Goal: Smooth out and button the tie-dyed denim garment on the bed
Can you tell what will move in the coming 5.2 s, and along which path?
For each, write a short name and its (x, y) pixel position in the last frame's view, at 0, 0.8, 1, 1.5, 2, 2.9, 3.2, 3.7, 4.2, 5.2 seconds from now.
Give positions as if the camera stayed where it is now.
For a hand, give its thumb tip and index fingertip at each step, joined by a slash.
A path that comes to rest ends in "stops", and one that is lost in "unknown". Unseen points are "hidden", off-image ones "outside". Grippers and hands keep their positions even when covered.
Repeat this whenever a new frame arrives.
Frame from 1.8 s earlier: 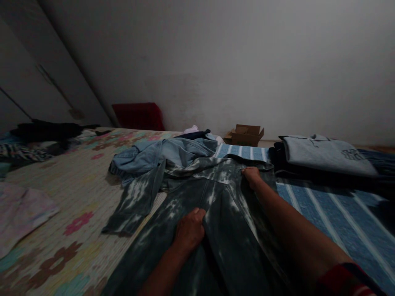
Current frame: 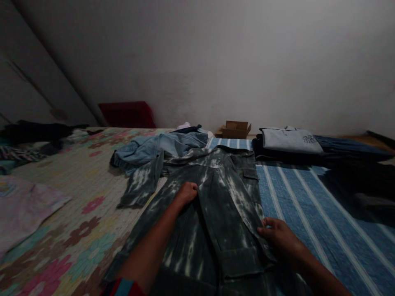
dark green tie-dyed denim jacket: (201, 206) (200, 206) (200, 205) (200, 203) (200, 203) (203, 203) (201, 204) (200, 197) (200, 193) (202, 193)
left hand: (195, 194)/(199, 195) (211, 190)/(211, 187) (227, 202)/(222, 189) (226, 204)/(221, 189) (227, 204)/(221, 189) (250, 247)/(243, 215) (251, 275)/(242, 226) (235, 213)/(232, 197) (232, 183)/(226, 175) (232, 183)/(227, 175)
right hand: (255, 230)/(260, 232) (253, 230)/(257, 233) (253, 228)/(258, 232) (252, 229)/(252, 229) (254, 231)/(255, 231) (262, 222)/(263, 225) (253, 233)/(257, 241) (238, 189)/(238, 194) (227, 162)/(229, 165) (224, 155)/(225, 157)

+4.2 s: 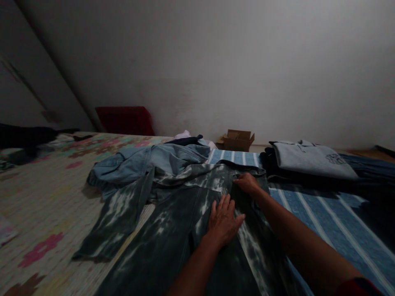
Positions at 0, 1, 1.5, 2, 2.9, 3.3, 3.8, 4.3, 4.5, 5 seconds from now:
left hand: (243, 215)/(234, 201) (244, 216)/(236, 201) (244, 216)/(235, 201) (245, 204)/(239, 199) (245, 200)/(243, 191) stops
right hand: (234, 182)/(238, 186) (231, 172)/(232, 175) (230, 171)/(231, 173) (235, 171)/(235, 170) (237, 176)/(238, 176) (240, 177)/(239, 177) (243, 175)/(241, 177) (239, 183)/(237, 178) (239, 182)/(237, 176) (243, 182)/(239, 175)

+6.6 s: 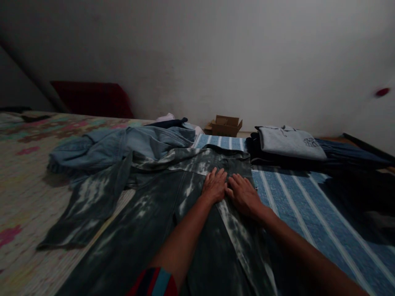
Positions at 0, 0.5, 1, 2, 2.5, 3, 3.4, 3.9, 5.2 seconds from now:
dark green tie-dyed denim jacket: (184, 212) (182, 224) (183, 226) (184, 230) (184, 230) (184, 230) (184, 230) (184, 230) (183, 226)
left hand: (227, 183)/(226, 174) (230, 182)/(227, 173) (225, 202)/(219, 190) (216, 220)/(204, 202) (215, 220)/(204, 201) (212, 221)/(199, 202) (212, 220)/(197, 202) (230, 217)/(221, 194) (229, 213)/(219, 194)
right hand: (226, 190)/(228, 180) (214, 255)/(217, 220) (215, 254)/(219, 217) outside/(209, 259) unknown

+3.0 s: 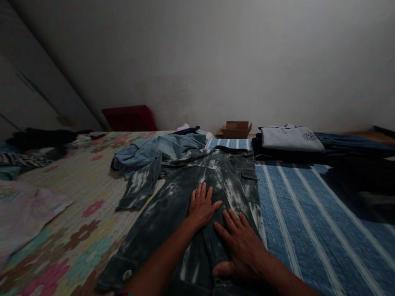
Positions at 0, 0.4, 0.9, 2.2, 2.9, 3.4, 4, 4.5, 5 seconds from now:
left hand: (220, 201)/(210, 188) (220, 200)/(209, 188) (233, 198)/(227, 183) (232, 195)/(226, 182) (232, 194)/(224, 182) (228, 191)/(222, 179) (215, 185)/(219, 191) stops
right hand: (215, 278)/(214, 224) (215, 278)/(214, 224) (215, 276)/(213, 222) (237, 188)/(238, 191) (232, 177)/(230, 183) unknown

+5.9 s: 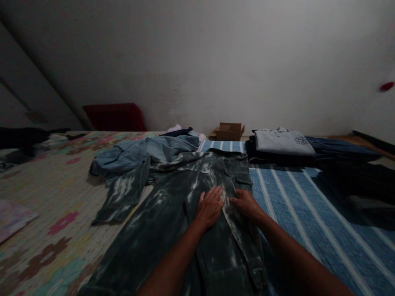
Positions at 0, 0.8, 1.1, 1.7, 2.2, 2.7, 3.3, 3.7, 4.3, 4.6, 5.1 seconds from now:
dark green tie-dyed denim jacket: (191, 212) (191, 213) (191, 211) (191, 209) (191, 202) (192, 200) (189, 208) (188, 208) (194, 194) stops
left hand: (223, 199)/(224, 190) (224, 206)/(224, 191) (225, 205)/(221, 188) (220, 208)/(213, 191) (210, 194)/(207, 186) (224, 173)/(226, 170) (230, 175)/(228, 169) (231, 175)/(227, 168) (236, 176)/(227, 166) (235, 178)/(228, 168) unknown
right hand: (228, 199)/(230, 200) (228, 201)/(224, 191) (219, 187)/(217, 179) (215, 184)/(217, 179) (217, 183)/(217, 184) (217, 186)/(216, 180) (219, 196)/(222, 184) (214, 212)/(223, 194) (214, 215)/(225, 194) stops

